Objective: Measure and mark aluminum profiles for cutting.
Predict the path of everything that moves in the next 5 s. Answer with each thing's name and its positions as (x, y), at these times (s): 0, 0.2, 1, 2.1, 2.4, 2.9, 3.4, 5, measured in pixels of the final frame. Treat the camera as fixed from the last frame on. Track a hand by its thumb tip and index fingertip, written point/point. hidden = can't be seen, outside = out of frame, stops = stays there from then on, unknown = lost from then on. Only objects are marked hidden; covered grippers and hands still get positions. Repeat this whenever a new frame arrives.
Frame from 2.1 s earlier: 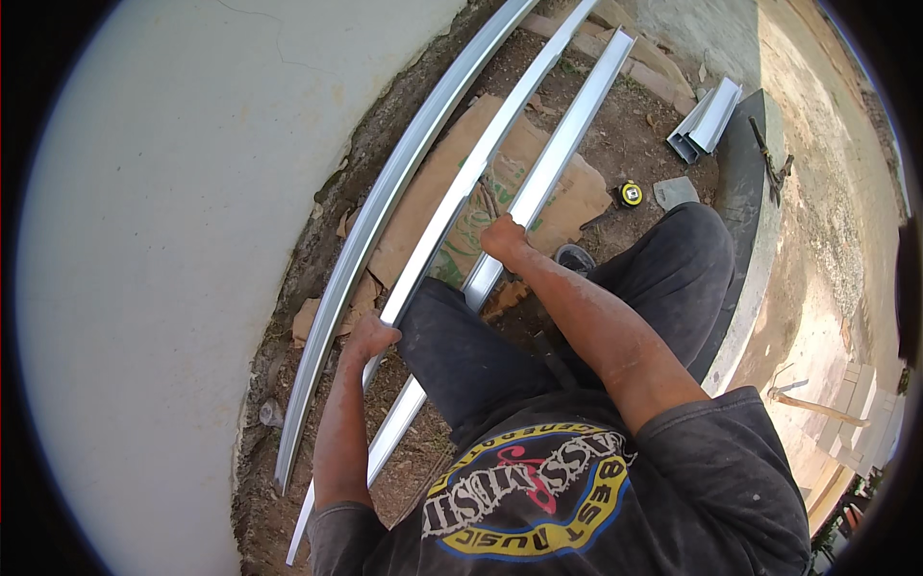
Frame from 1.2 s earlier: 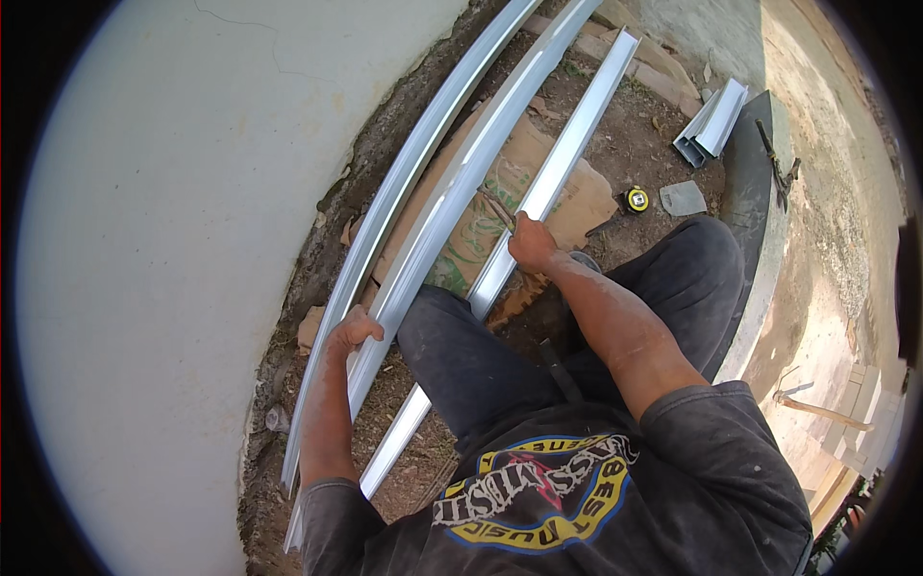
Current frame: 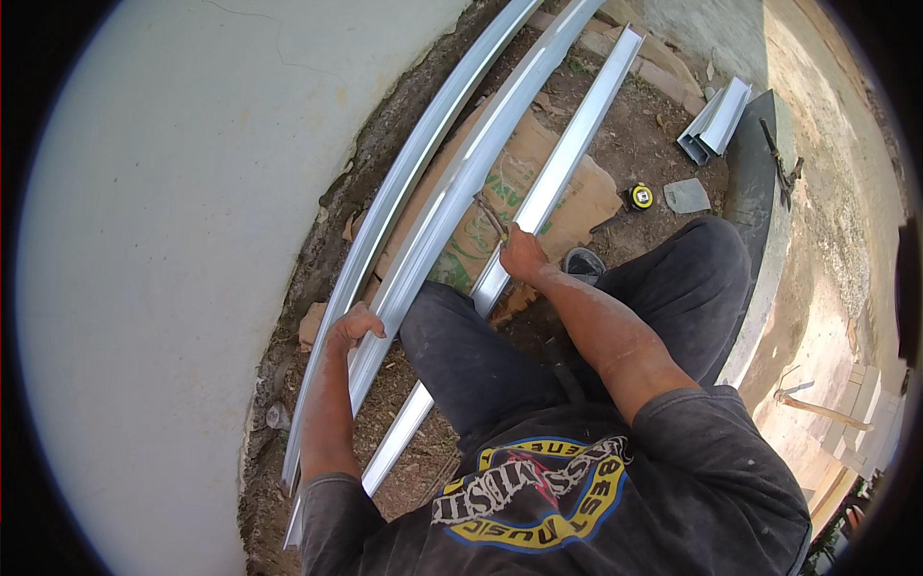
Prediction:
long aluminum channel profile: (453, 197) (452, 194) (453, 197) (443, 194) (448, 193) (452, 192) (449, 187) (476, 160)
left hand: (379, 329)/(373, 317) (384, 328)/(377, 329) (382, 335)/(380, 328) (370, 333)/(367, 319) (378, 330)/(369, 319) (381, 331)/(376, 323) (375, 329)/(372, 318) (409, 317)/(395, 303)
right hand: (509, 246)/(513, 233) (496, 250)/(504, 239) (490, 260)/(501, 244) (489, 252)/(494, 239) (485, 240)/(497, 228) (494, 237)/(505, 226) (498, 234)/(509, 221) (464, 231)/(472, 246)

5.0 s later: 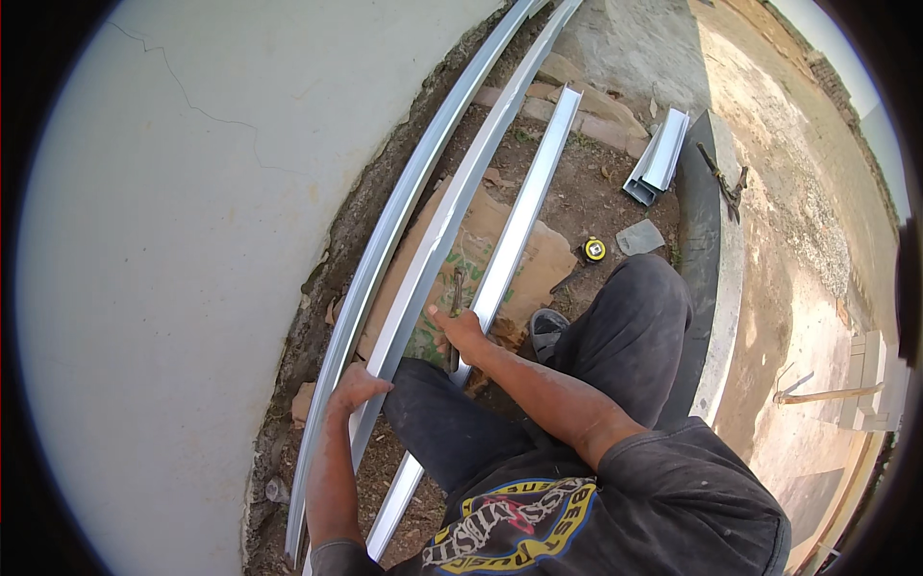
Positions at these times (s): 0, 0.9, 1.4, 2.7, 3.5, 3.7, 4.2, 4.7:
long aluminum channel profile: (440, 239) (424, 297) (420, 279) (418, 276) (423, 275) (428, 276) (429, 271) (434, 267)
metal pliers: (456, 298) (467, 281) (470, 274) (438, 310) (443, 308) (454, 312) (459, 307) (461, 301)
left hand: (390, 387)/(378, 375) (386, 445)/(372, 412) (359, 421)/(354, 403) (380, 376)/(373, 364) (393, 379)/(379, 368) (404, 376)/(383, 365) (402, 375)/(384, 361) (396, 371)/(382, 359)
right hand: (434, 305)/(444, 319) (429, 267)/(444, 282) (459, 297)/(466, 297) (455, 333)/(448, 305) (474, 331)/(479, 323) (486, 331)/(497, 329) (476, 331)/(483, 321) (478, 326)/(485, 318)

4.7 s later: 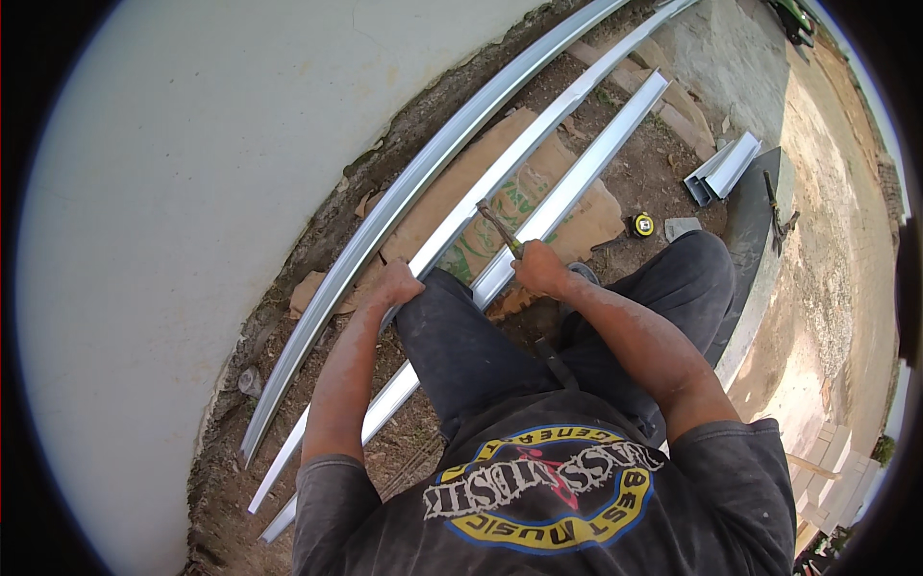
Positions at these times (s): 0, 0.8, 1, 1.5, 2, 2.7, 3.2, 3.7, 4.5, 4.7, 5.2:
long aluminum channel profile: (483, 190) (473, 193) (471, 192) (483, 197) (462, 191) (467, 191) stops
metal pliers: (503, 230) (482, 241) (480, 240) (497, 245) (487, 261) (485, 236) stops
left hand: (416, 285)/(403, 270) (412, 289)/(401, 274) (410, 289)/(401, 273) (412, 285)/(402, 276) (395, 287)/(390, 279) (399, 290)/(390, 276) stops
right hand: (515, 259)/(522, 254) (492, 272)/(495, 244) (494, 270)/(494, 242) (528, 276)/(535, 282) (488, 289)/(494, 280) (491, 268)/(494, 241) (485, 264)/(491, 239) (484, 268)/(493, 239) (493, 274)/(508, 256) stops

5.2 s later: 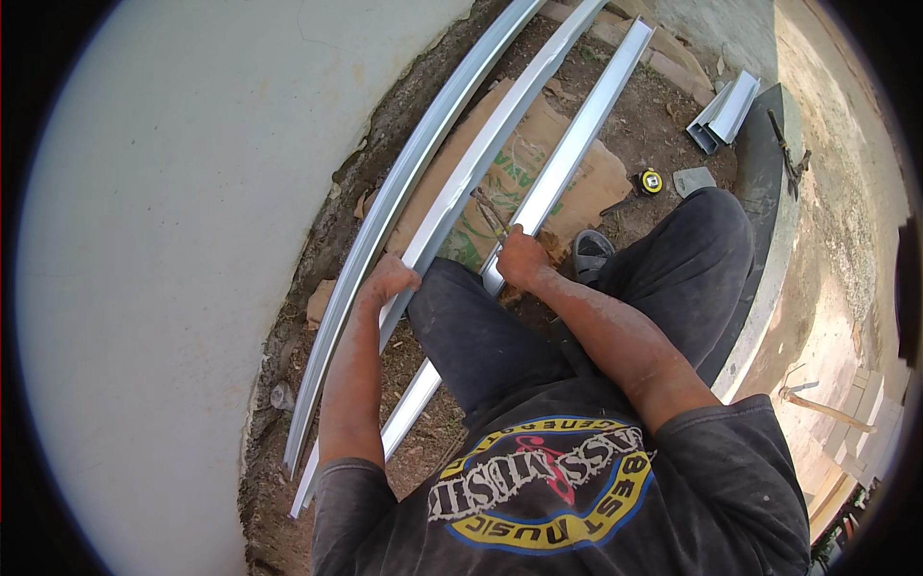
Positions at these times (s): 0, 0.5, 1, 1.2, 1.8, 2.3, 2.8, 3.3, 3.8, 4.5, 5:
metal pliers: (493, 217) (494, 216) (484, 222) (482, 225) (482, 228) (484, 232) (477, 233) (476, 240) (474, 229) (484, 216) (493, 214)
right hand: (507, 252)/(519, 237) (513, 246)/(522, 233) (493, 259)/(498, 228) (493, 262)/(500, 242) (496, 261)/(499, 240) (500, 265)/(504, 252) (496, 264)/(499, 247) (495, 269)/(498, 255) (485, 260)/(492, 236) (486, 254)/(499, 222) (511, 245)/(510, 217)

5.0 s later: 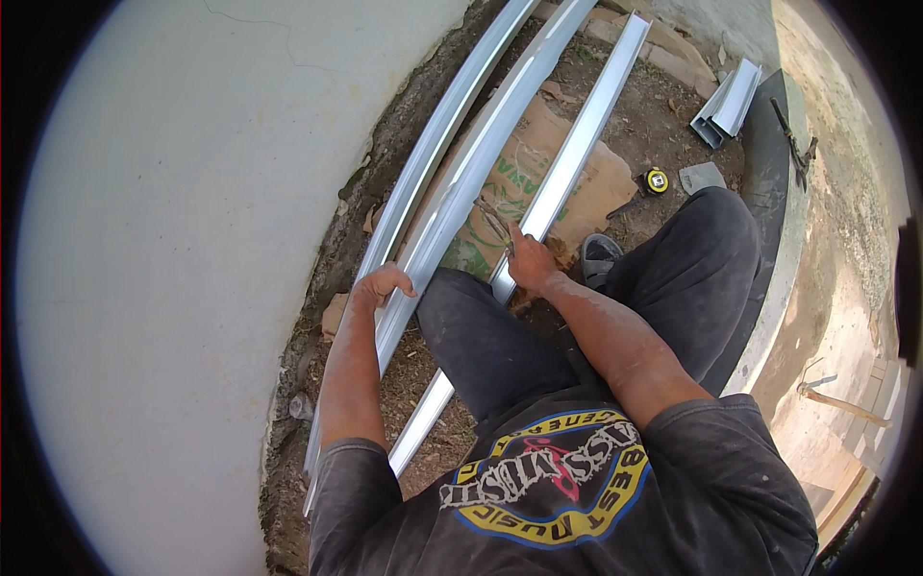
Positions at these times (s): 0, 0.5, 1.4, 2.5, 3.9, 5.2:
long aluminum channel profile: (463, 180) (483, 152) (479, 144) (467, 164) (476, 179) (468, 178)
metal pliers: (496, 223) (514, 221) (482, 205) (536, 181) (497, 242) (494, 243)
left hand: (410, 291)/(410, 288) (434, 285)/(422, 274) (445, 255)/(432, 228) (400, 305)/(397, 283) (422, 299)/(414, 285) (412, 304)/(416, 293)
right hand: (515, 253)/(513, 225) (497, 230)/(508, 231) (442, 192)/(457, 208) (509, 194)/(519, 195) (505, 275)/(504, 247) (515, 271)/(520, 260)

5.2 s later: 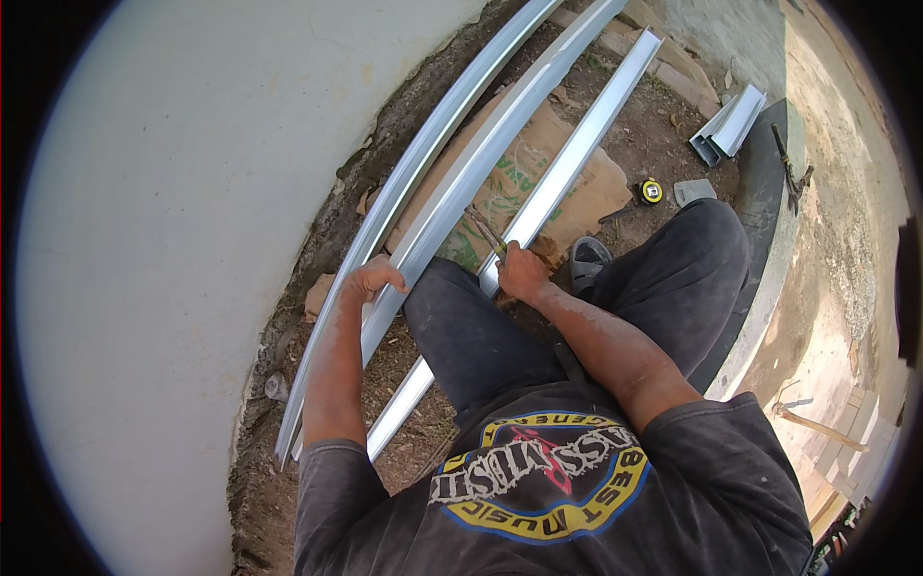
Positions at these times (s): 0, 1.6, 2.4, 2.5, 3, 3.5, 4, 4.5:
long aluminum channel profile: (470, 168) (476, 173) (478, 160) (480, 161) (477, 165) (476, 165) (492, 167) (488, 161)
metal pliers: (489, 235) (474, 245) (487, 235) (489, 235) (477, 226) (474, 223) (499, 227) (494, 233)
left hand: (401, 287)/(406, 277) (413, 293)/(405, 278) (407, 284)/(410, 277) (410, 285)/(410, 278) (417, 287)/(404, 270) stops
right hand: (507, 264)/(513, 254) (482, 279)/(492, 247) (496, 269)/(501, 251) (493, 267)/(500, 242) (480, 258)/(489, 224) (478, 253)/(485, 218) (519, 268)/(527, 265) (508, 262)/(510, 235)

